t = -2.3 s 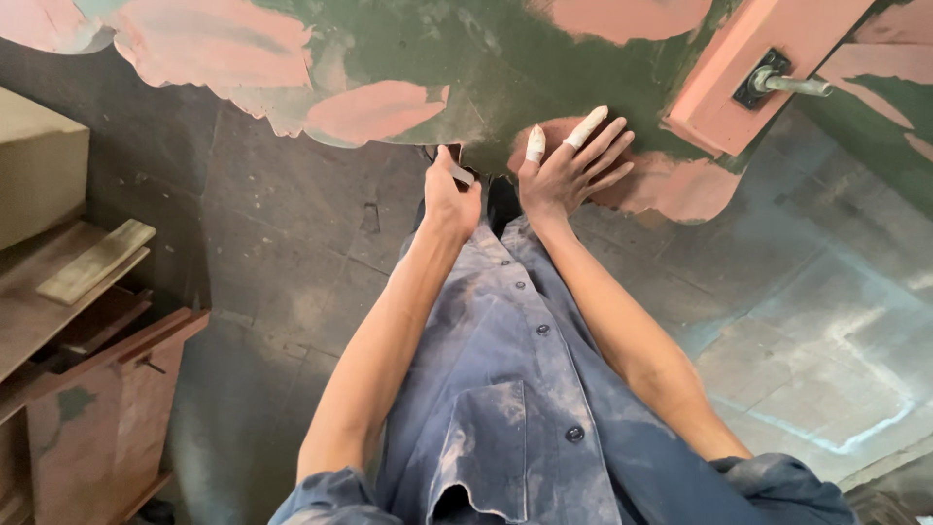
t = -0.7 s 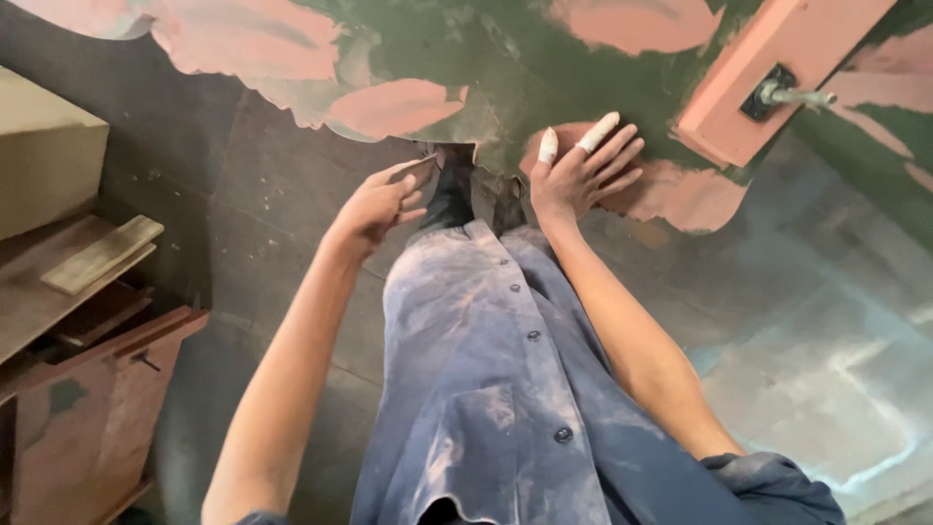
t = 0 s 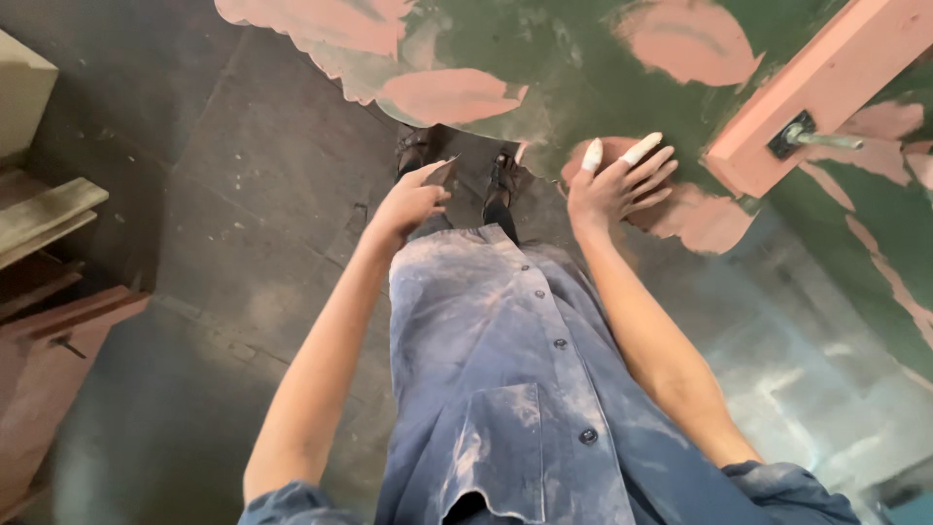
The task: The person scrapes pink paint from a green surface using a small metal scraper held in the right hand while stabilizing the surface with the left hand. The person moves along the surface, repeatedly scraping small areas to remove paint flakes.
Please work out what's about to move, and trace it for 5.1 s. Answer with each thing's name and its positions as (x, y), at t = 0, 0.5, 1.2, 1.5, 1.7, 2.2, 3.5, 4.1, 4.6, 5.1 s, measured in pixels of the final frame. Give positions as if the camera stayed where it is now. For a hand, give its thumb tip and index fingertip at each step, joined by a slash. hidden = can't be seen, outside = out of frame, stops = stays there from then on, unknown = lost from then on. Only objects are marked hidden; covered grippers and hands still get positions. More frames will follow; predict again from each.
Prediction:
small flat gray scraper (sandpaper-like piece): (440, 172) (544, 179) (498, 181) (485, 176) (492, 169) (508, 152) (510, 262) (503, 267) (494, 263) (487, 225)
left hand: (444, 194)/(456, 163) (538, 192)/(548, 159) (480, 198)/(499, 179) (478, 195)/(483, 171) (467, 221)/(490, 189) (473, 138)/(481, 125) (471, 143)/(474, 140) (439, 126)/(469, 124) (499, 178)/(514, 144) (505, 133)/(510, 139)
right hand: (592, 144)/(658, 137) (615, 231)/(657, 220) (546, 258)/(562, 245) (486, 211)/(490, 182) (484, 179)/(481, 159) (498, 130)/(507, 122) (503, 277)/(511, 262) (493, 283)/(501, 269) (484, 278)/(492, 265) (484, 234)/(490, 219)

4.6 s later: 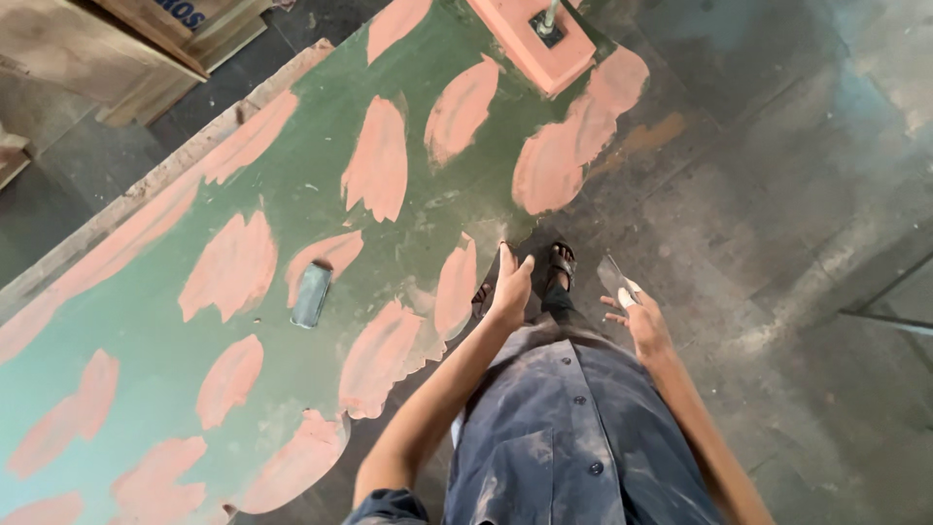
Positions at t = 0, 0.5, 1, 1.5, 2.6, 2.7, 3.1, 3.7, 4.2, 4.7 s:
small flat gray scraper (sandpaper-like piece): (612, 277) (572, 276) (530, 261) (544, 266) (547, 281) (547, 278) (548, 278) (545, 274) (545, 271) (554, 264)
left hand: (532, 258)/(510, 238) (497, 246)/(504, 241) (478, 232)/(455, 214) (488, 237)/(463, 218) stops
right hand: (624, 291)/(615, 278) (579, 281)/(569, 271) (522, 270)/(519, 257) (537, 275)/(534, 274) (538, 288)/(532, 275) (538, 288)/(532, 274) (543, 288)/(537, 281) (538, 281)/(533, 273) (536, 279)/(533, 267) (561, 252)/(550, 243)

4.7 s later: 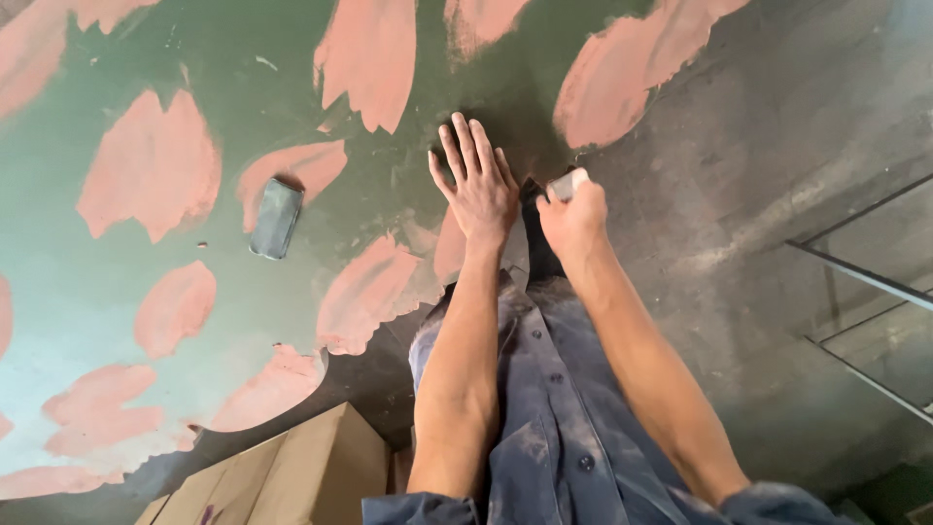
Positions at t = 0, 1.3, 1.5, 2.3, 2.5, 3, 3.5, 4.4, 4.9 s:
small flat gray scraper (sandpaper-like piece): (564, 185) (569, 190) (567, 197) (572, 190) (569, 191) (564, 174) (556, 173) (564, 175) (653, 218)
left hand: (498, 152)/(471, 121) (499, 159)/(472, 130) (498, 160)/(471, 131) (495, 162)/(468, 131) (495, 160)/(467, 130) (494, 150)/(465, 121) (519, 140)/(491, 108) (511, 138)/(492, 104) (539, 173)/(513, 122)
right hand: (575, 172)/(564, 159) (576, 181)/(564, 181) (579, 186)/(568, 180) (558, 203)/(548, 185) (552, 203)/(546, 188) (545, 189)/(544, 182) (541, 180)/(531, 164) (570, 175)/(556, 165) (662, 226)/(652, 206)

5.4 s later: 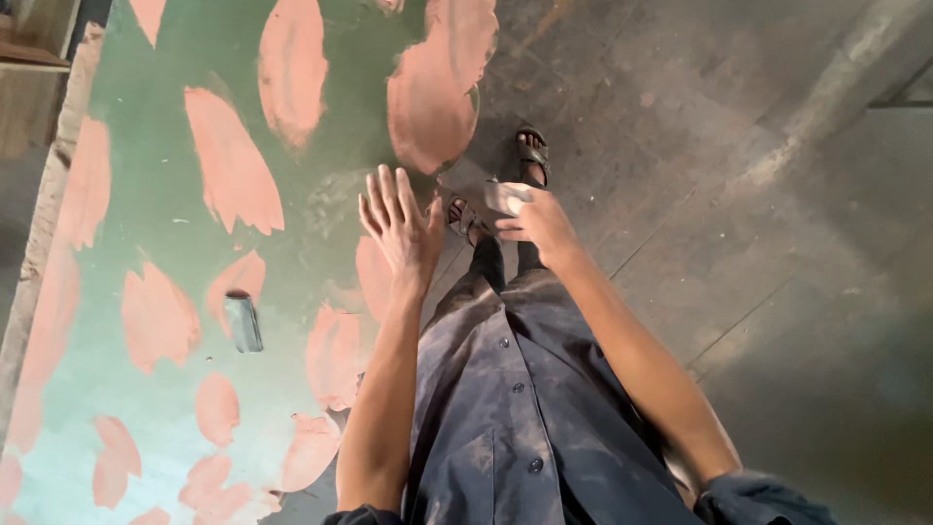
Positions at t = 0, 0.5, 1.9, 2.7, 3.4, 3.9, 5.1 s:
small flat gray scraper (sandpaper-like piece): (504, 197) (457, 184) (497, 173) (502, 174) (502, 178) (502, 188) (489, 130)
left hand: (434, 198)/(398, 170) (399, 181)/(365, 163) (432, 174)/(397, 156) (434, 174)/(398, 155) (435, 173)/(400, 154) (437, 170)/(403, 151) (435, 157)/(406, 134)
right hand: (513, 203)/(501, 189) (463, 193)/(454, 186) (500, 182)/(494, 185) (500, 190)/(495, 184) (504, 181)/(490, 178) (505, 174)/(500, 180) (499, 121)/(473, 116)

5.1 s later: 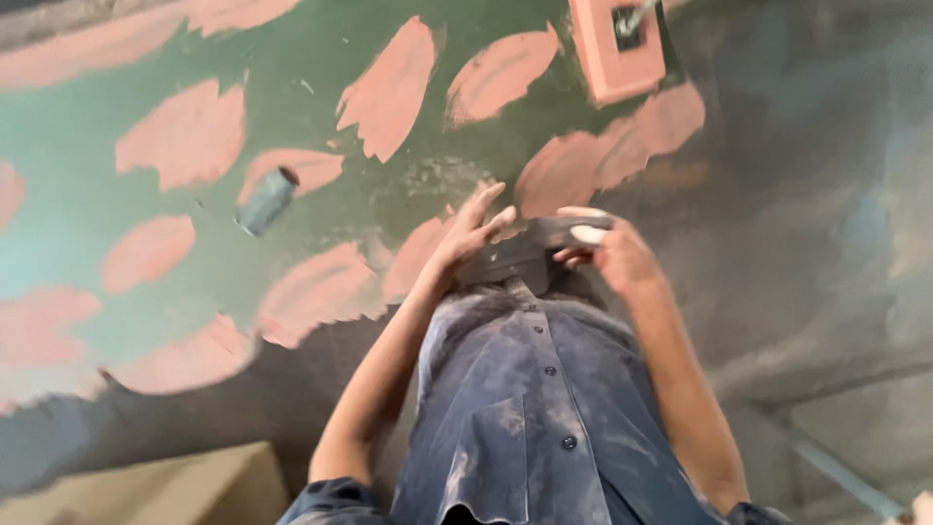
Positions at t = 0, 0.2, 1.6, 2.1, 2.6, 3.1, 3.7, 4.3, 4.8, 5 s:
small flat gray scraper (sandpaper-like piece): (571, 230) (558, 236) (528, 235) (544, 222) (538, 265) (535, 229) (521, 231) (537, 251) (515, 240) (538, 244)
left hand: (513, 215)/(500, 182) (536, 234)/(537, 210) (546, 231)/(535, 215) (552, 224)/(536, 212) (554, 268)/(536, 250) (543, 234)/(532, 221) (496, 241)/(497, 218) (539, 266)/(532, 249) (512, 238)/(506, 226) (538, 254)/(529, 237)
right hand: (585, 231)/(566, 213) (576, 229)/(554, 222) (572, 172)/(567, 143) (547, 166)/(547, 123) (538, 180)/(541, 132) stops

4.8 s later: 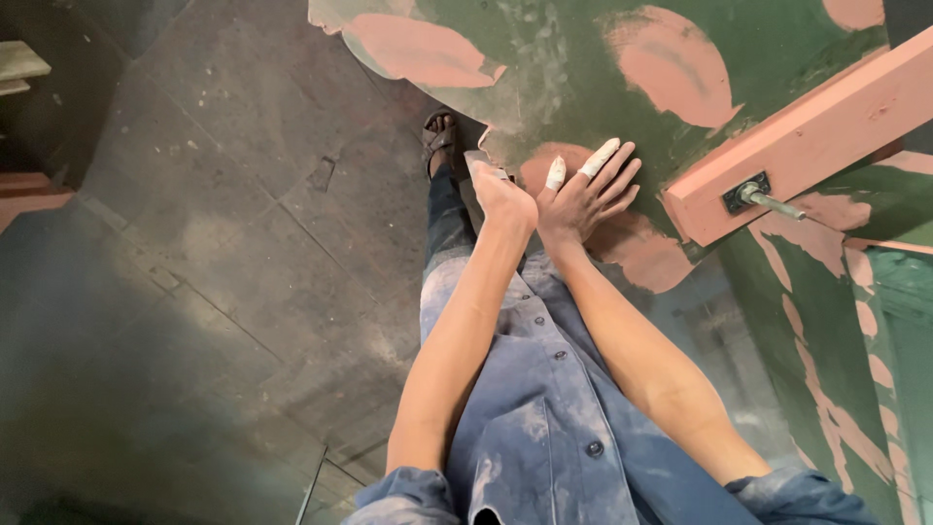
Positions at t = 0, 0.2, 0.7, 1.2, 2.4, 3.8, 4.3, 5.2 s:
small flat gray scraper (sandpaper-like piece): (480, 163) (486, 190) (489, 165) (492, 160) (499, 157) (521, 182) (524, 176) hidden
left hand: (481, 159)/(491, 147) (476, 194)/(489, 178) (516, 168)/(512, 157) (507, 178)/(507, 151) (505, 170)/(506, 163) (544, 191)/(525, 154) (545, 188)/(527, 170) (566, 201)/(532, 175)
right hand: (561, 156)/(618, 139) (558, 161)/(616, 145) (561, 160)/(618, 142) (563, 159)/(622, 142) (570, 153)/(623, 134) (575, 169)/(607, 134) (575, 172)/(609, 137) (597, 157)/(629, 122)

